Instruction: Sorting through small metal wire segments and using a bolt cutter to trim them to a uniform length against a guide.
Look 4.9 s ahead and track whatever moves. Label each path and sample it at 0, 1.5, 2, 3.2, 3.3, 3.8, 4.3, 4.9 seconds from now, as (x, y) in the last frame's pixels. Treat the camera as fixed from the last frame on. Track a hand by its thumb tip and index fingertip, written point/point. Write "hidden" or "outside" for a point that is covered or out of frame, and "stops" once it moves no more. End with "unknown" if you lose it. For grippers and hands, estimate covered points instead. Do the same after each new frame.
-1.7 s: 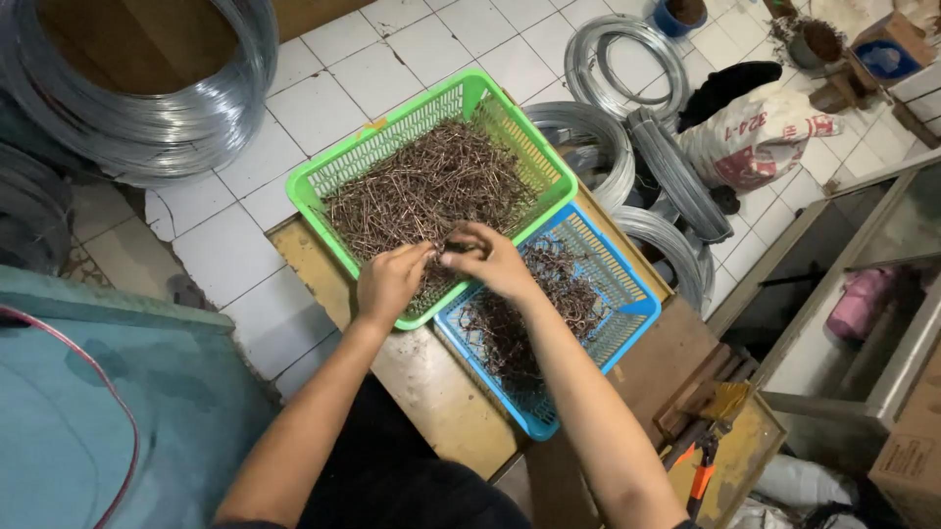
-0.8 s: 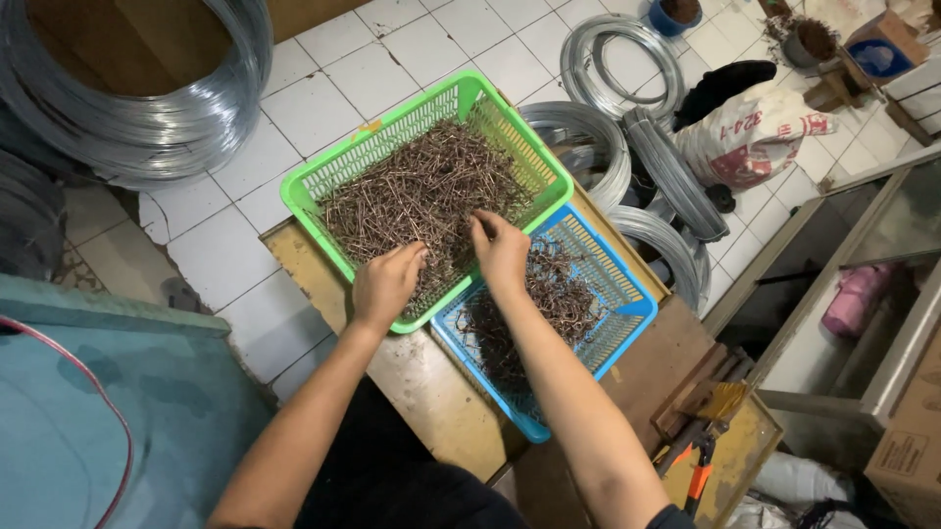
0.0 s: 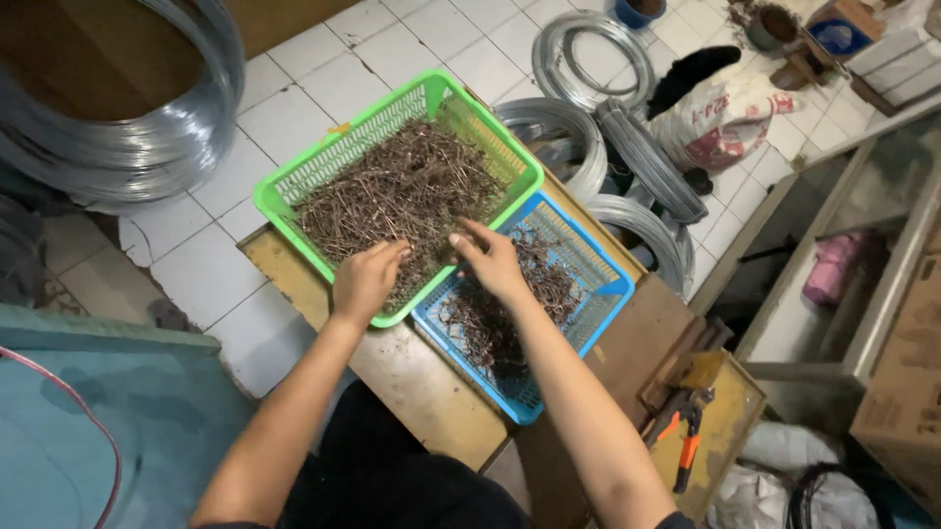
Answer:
long metal bender lever: (647, 438) (642, 481) (652, 481) (706, 488) (704, 487) (692, 480) (681, 473) (663, 464)
short copper wire segments: (407, 250) (656, 385) (656, 370) (667, 388) (669, 378) (679, 383) stops
left hand: (399, 258)/(408, 247) (655, 377)/(647, 370) (651, 364)/(647, 361) (663, 379)/(660, 378) (662, 371)/(659, 371) (676, 379)/(675, 376) stops
right hand: (454, 238)/(460, 220) (607, 478)/(613, 487) (608, 490)/(613, 499) (660, 499)/(659, 510) (653, 497)/(655, 509) (643, 501)/(642, 522) (630, 493)/(633, 507) (631, 483)/(598, 475)

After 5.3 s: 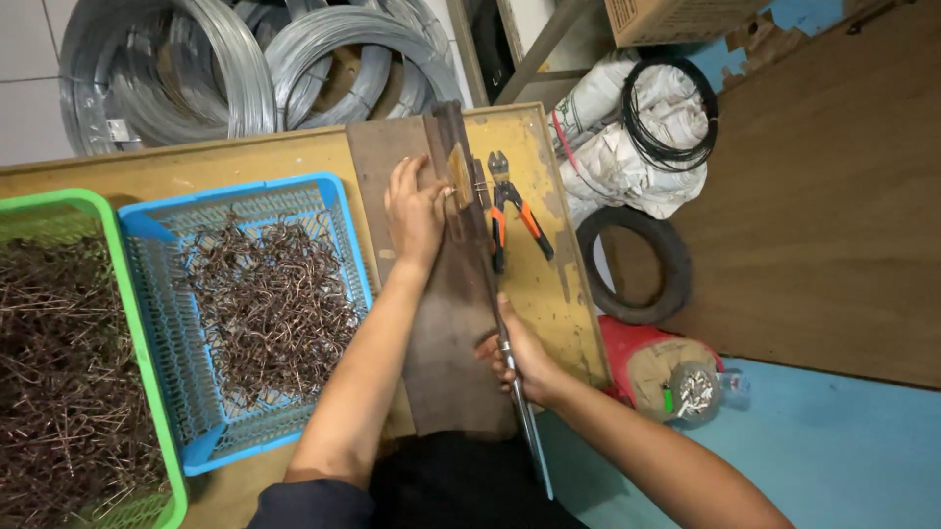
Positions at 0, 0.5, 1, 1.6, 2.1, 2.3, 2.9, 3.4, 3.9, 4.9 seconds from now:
long metal bender lever: (493, 297) (491, 288) (489, 281) (484, 280) (482, 281) (483, 281) (482, 274) (478, 275) (481, 280) (487, 285)
left hand: (451, 193)/(449, 189) (447, 191)/(446, 188) (447, 191)/(446, 198) (450, 188)/(443, 198) (449, 184)/(443, 186) (447, 181)/(445, 190) (450, 176)/(445, 185) (441, 182)/(442, 172) (439, 184)/(440, 159) (454, 190)/(450, 184)
right hand: (509, 296)/(481, 358) (507, 296)/(502, 351) (501, 296)/(495, 351) (496, 298)/(492, 352) (494, 297)/(489, 349) (495, 303)/(490, 350) (494, 296)/(488, 345) (485, 297)/(490, 344) (488, 303)/(494, 348) (492, 301)/(496, 348)

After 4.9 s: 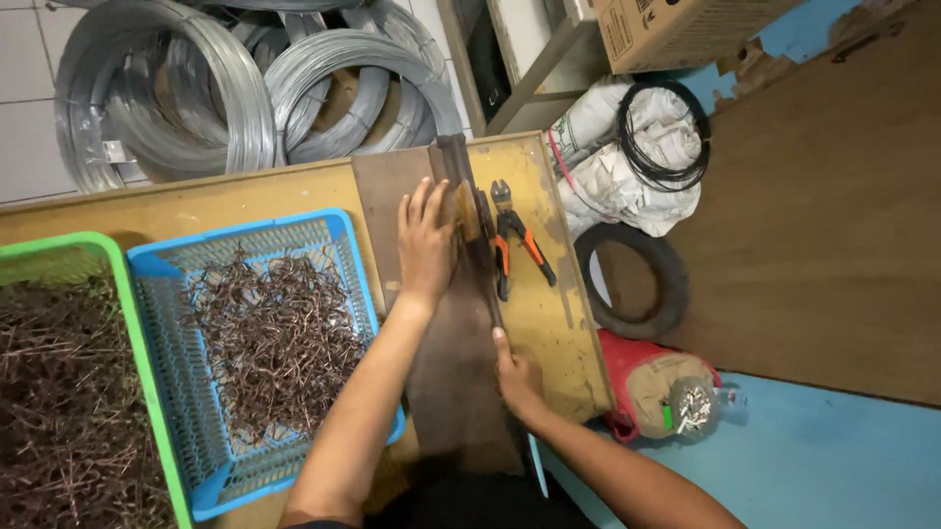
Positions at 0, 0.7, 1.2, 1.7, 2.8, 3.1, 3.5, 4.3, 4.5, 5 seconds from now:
long metal bender lever: (494, 314) (492, 312) (491, 314) (492, 315) (494, 315) (496, 320) (500, 328) (513, 332) (519, 326) (531, 320)
left hand: (461, 220)/(457, 214) (456, 220)/(454, 212) (458, 223)/(457, 221) (453, 225)/(456, 221) (462, 223)/(456, 221) (462, 228)/(456, 222) (462, 227)/(457, 222) (465, 229)/(460, 222) (466, 231)/(461, 224) (466, 238)/(464, 234)
right hand: (500, 332)/(504, 379) (498, 338)/(499, 384) (496, 335)/(502, 384) (494, 334)/(500, 385) (498, 335)/(500, 385) (491, 343)/(506, 346) (489, 342)/(511, 350) (501, 341)/(518, 349) (505, 337)/(520, 350) (523, 330)/(531, 341)

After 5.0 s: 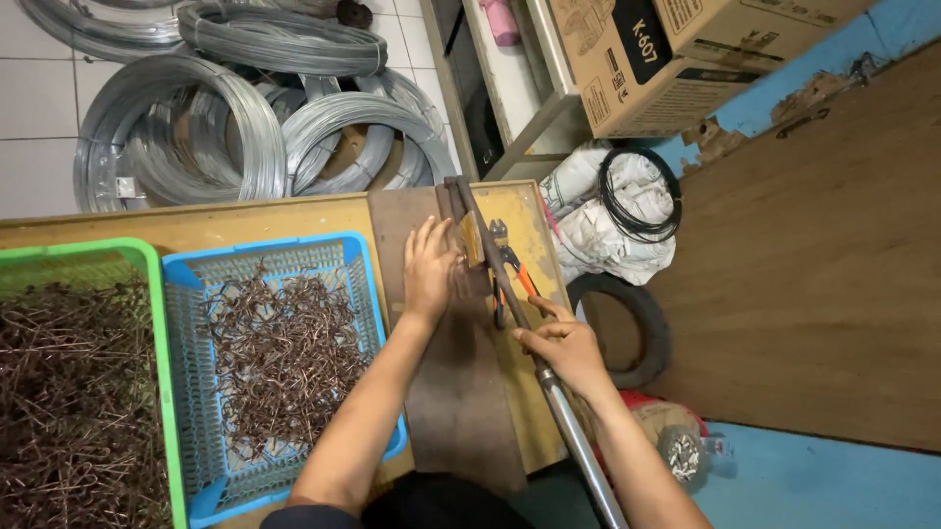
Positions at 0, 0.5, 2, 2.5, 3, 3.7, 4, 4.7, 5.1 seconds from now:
long metal bender lever: (523, 326) (522, 329) (489, 341) (464, 356) stops
short copper wire segments: (462, 259) (467, 268) (407, 307) hidden hidden hidden hidden hidden hidden
left hand: (465, 261)/(462, 258) (464, 274)/(462, 269) (402, 315)/(398, 314) (315, 388)/(315, 383) (275, 389)/(274, 384) (88, 484)/(64, 473) outside/(18, 523) outside/(28, 528) outside
right hand: (516, 335)/(524, 346) (514, 339)/(521, 349) (482, 352)/(490, 355) (349, 398)/(345, 350) (293, 377)/(289, 364) (151, 421)/(143, 409) (138, 438)/(125, 416) (79, 476)/(96, 458) (77, 477)/(73, 458)

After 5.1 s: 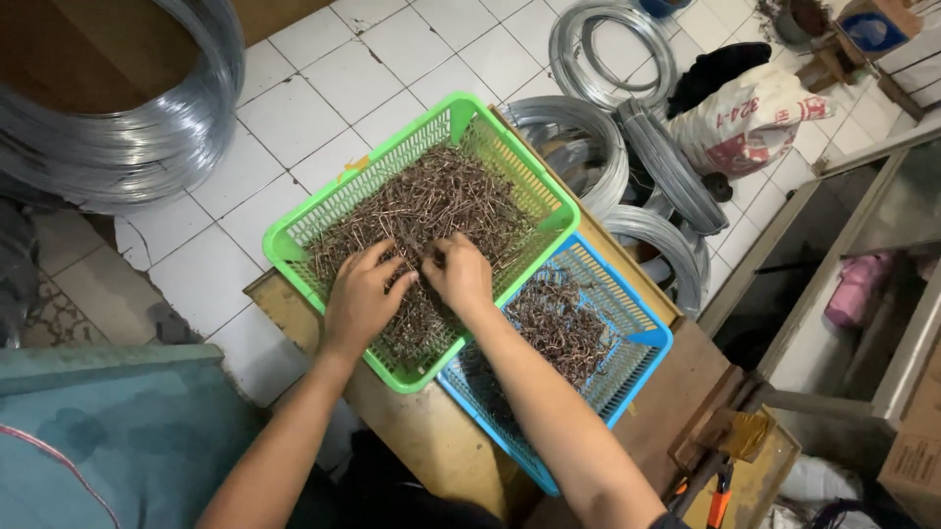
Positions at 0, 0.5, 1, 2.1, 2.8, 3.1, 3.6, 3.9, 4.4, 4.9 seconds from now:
long metal bender lever: (682, 497) (682, 497) (682, 497) (690, 525) outside outside outside outside outside outside
short copper wire segments: hidden (487, 274) (602, 345) (723, 438) (709, 426) (707, 421) (698, 417) (700, 417) (725, 428) (728, 428)
left hand: (410, 274)/(401, 263) (415, 271)/(407, 250) (578, 342)/(585, 333) (705, 428)/(708, 426) (695, 412)/(699, 411) (693, 410)/(698, 408) (684, 408)/(687, 405) (685, 410)/(686, 404) (721, 429)/(723, 426) (727, 430)/(729, 427)
right hand: (428, 264)/(433, 252) (502, 277)/(498, 280) (631, 353)/(618, 355) outside outside outside outside outside outside outside

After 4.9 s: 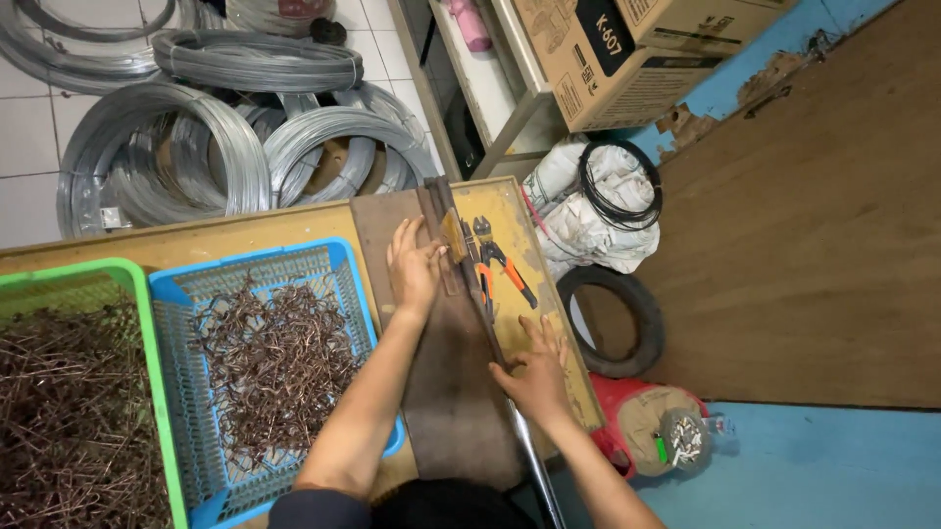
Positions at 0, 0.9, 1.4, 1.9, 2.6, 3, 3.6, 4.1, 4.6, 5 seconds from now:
long metal bender lever: (497, 353) (492, 349) (490, 342) (487, 330) (476, 326) stops
right hand: (491, 369)/(505, 372) (488, 369)/(503, 376) (503, 341)/(473, 394) (496, 334)/(498, 391) (491, 341)/(489, 394) stops

